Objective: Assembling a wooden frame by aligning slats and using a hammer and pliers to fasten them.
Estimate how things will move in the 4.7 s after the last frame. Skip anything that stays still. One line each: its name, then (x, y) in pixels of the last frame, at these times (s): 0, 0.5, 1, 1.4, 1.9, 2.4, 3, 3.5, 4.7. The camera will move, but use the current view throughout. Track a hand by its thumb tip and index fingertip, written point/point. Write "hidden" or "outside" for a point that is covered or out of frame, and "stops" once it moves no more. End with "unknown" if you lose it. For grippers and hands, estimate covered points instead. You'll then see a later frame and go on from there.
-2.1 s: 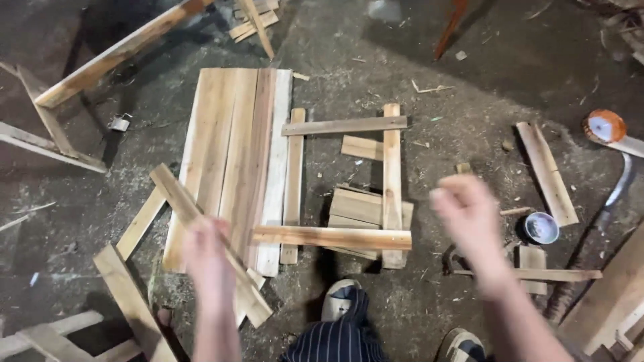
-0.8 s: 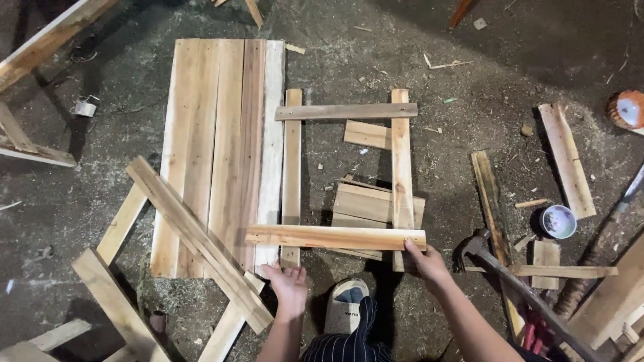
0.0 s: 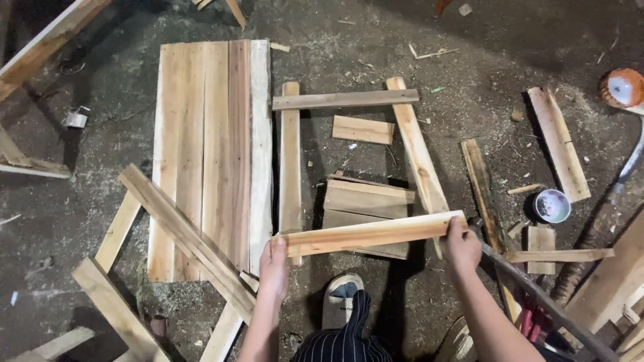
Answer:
wooden slat frame: (368, 233) (404, 249) (404, 248) (402, 244) (401, 239) (392, 243) (391, 238) (389, 233) (379, 237)
left hand: (284, 237)/(292, 233) (326, 252)/(332, 258) (325, 252)/(336, 254) (327, 243)/(329, 249) (326, 245)/(333, 242) (317, 250)/(325, 241) (319, 245)/(319, 245) (319, 239)/(315, 244) (309, 246)/(317, 264)
right hand: (463, 230)/(459, 244) (489, 241)/(481, 256) (482, 247)/(477, 263) (480, 243)/(474, 260) (478, 225)/(473, 251) (464, 237)/(462, 254) (460, 242)/(465, 252) (546, 197)/(550, 198) (505, 236)/(504, 232)

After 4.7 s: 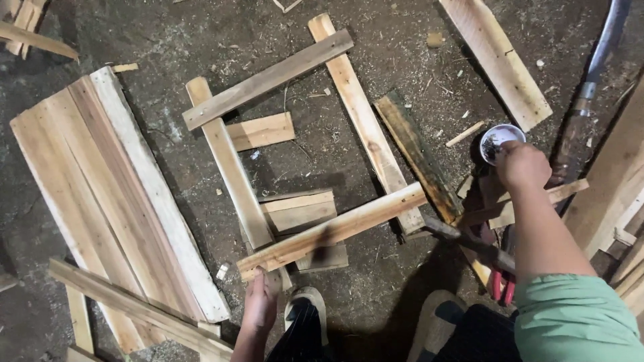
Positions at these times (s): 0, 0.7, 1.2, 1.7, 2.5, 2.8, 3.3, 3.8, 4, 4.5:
wooden slat frame: (332, 231) (325, 234) (318, 235) (316, 237) (314, 239) (316, 240) (312, 241) stops
left hand: (261, 270)/(274, 285) (252, 268)/(274, 267) (245, 272)/(256, 295) (246, 276)/(254, 296) (243, 280)/(257, 292) (241, 280)/(255, 294) (240, 280)/(252, 298) (239, 281)/(250, 302) stops
right hand: (502, 159)/(502, 151) (507, 155)/(513, 153) (508, 146)/(502, 148) (500, 144)/(492, 139) (479, 161)/(488, 152) (487, 158)/(491, 156) (501, 155)/(497, 149) (499, 151)/(493, 145) stops

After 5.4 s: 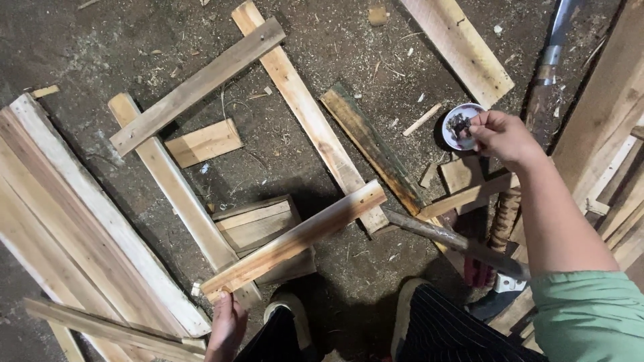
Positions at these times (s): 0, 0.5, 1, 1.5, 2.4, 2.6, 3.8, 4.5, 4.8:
wooden slat frame: (294, 239) (292, 239) (292, 239) (292, 244) (294, 241) (295, 241) (297, 238) (319, 227) (316, 233)
small metal nail: hidden hidden hidden hidden hidden hidden (481, 129) (434, 165) (320, 251)
left hand: (226, 292)/(241, 298) (228, 293)/(240, 308) (229, 294)/(242, 310) (228, 298)/(243, 310) (229, 294)/(239, 312) (235, 295)/(246, 311) (242, 296)/(246, 305) (250, 275)/(261, 278) (256, 273)/(266, 265)
right hand: (473, 129)/(469, 129) (477, 129)/(473, 126) (467, 136)/(469, 129) (465, 128)/(463, 121) (463, 128)/(469, 121) (468, 128)/(468, 120) (489, 127)/(483, 120) (445, 171)/(440, 172) (332, 254)/(322, 247)

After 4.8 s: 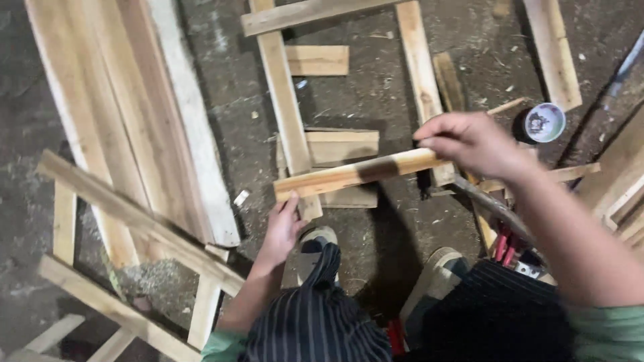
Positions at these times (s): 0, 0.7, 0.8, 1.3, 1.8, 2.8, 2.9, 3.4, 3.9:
wooden slat frame: (362, 172) (379, 160) (378, 159) (376, 162) (387, 164) (392, 165) (391, 164) (390, 159) (382, 164)
claw hammer: (497, 207) (497, 207) (497, 207) (497, 207) (497, 207) (600, 216) (614, 209) (502, 203) (382, 214)
thin wooden strip: (553, 176) (553, 176) (553, 176) (553, 176) (553, 176) (575, 151) (560, 135) (538, 144) (538, 144)
small metal nail: (417, 143) (318, 182) (314, 181) (314, 182) (324, 183) (318, 184) (318, 183) hidden hidden
left hand: (295, 192)/(296, 196) (314, 186)/(310, 179) (314, 186)/(311, 178) (314, 184)/(315, 181) (320, 183)/(320, 183) stops
right hand: (429, 145)/(419, 139) (322, 179)/(320, 180) (318, 177)/(317, 181) (315, 177)/(320, 185) (343, 189)/(332, 179) (519, 203)/(533, 188) (541, 200)/(549, 190) (489, 214)/(502, 202) (375, 224)/(383, 205)

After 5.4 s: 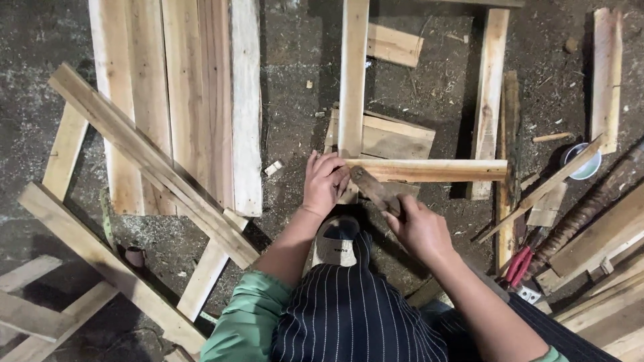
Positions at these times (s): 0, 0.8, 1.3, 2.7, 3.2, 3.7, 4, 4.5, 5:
claw hammer: (411, 215) (412, 212) (406, 217) (409, 217) (407, 214) (403, 206) stops
left hand: (353, 174)/(350, 172) (351, 175)/(348, 171) (348, 171)/(343, 173) (352, 172)/(347, 171) (348, 171)/(345, 170) (337, 168)/(330, 154) (338, 167)/(330, 156) (319, 157)/(329, 156) (338, 167)/(331, 157)

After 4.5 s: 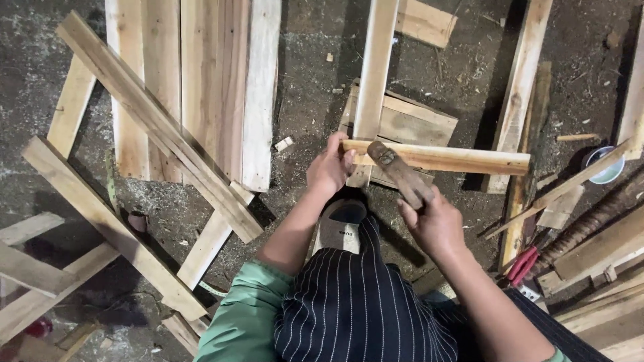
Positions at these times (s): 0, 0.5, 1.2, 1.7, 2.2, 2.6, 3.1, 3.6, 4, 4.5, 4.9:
wooden slat frame: (436, 158) (440, 162) (440, 164) (438, 166) (440, 164) (437, 163) (436, 159) (442, 156) (435, 159) (435, 156) (432, 145)
claw hammer: (424, 199) (420, 200) (423, 203) (414, 203) (426, 198) (440, 200) (487, 257) (488, 244) stops
left hand: (343, 139)/(353, 140) (361, 151)/(354, 141) (360, 152)/(353, 142) (358, 152)/(353, 141) (356, 153)/(352, 141) (357, 154)/(352, 141) (354, 151)/(344, 149) (351, 149)/(342, 153) (362, 156)/(349, 162) (363, 137)/(351, 149) (352, 137)/(344, 146)
right hand: (399, 204)/(419, 198) (399, 203)/(417, 197) (400, 207)/(413, 202) (395, 205)/(411, 198) (400, 200)/(418, 190) (417, 208)/(434, 200) (446, 250)/(452, 237) (500, 193)/(506, 194) (508, 174)/(519, 178) (522, 158)/(505, 180) (539, 150)/(520, 164)

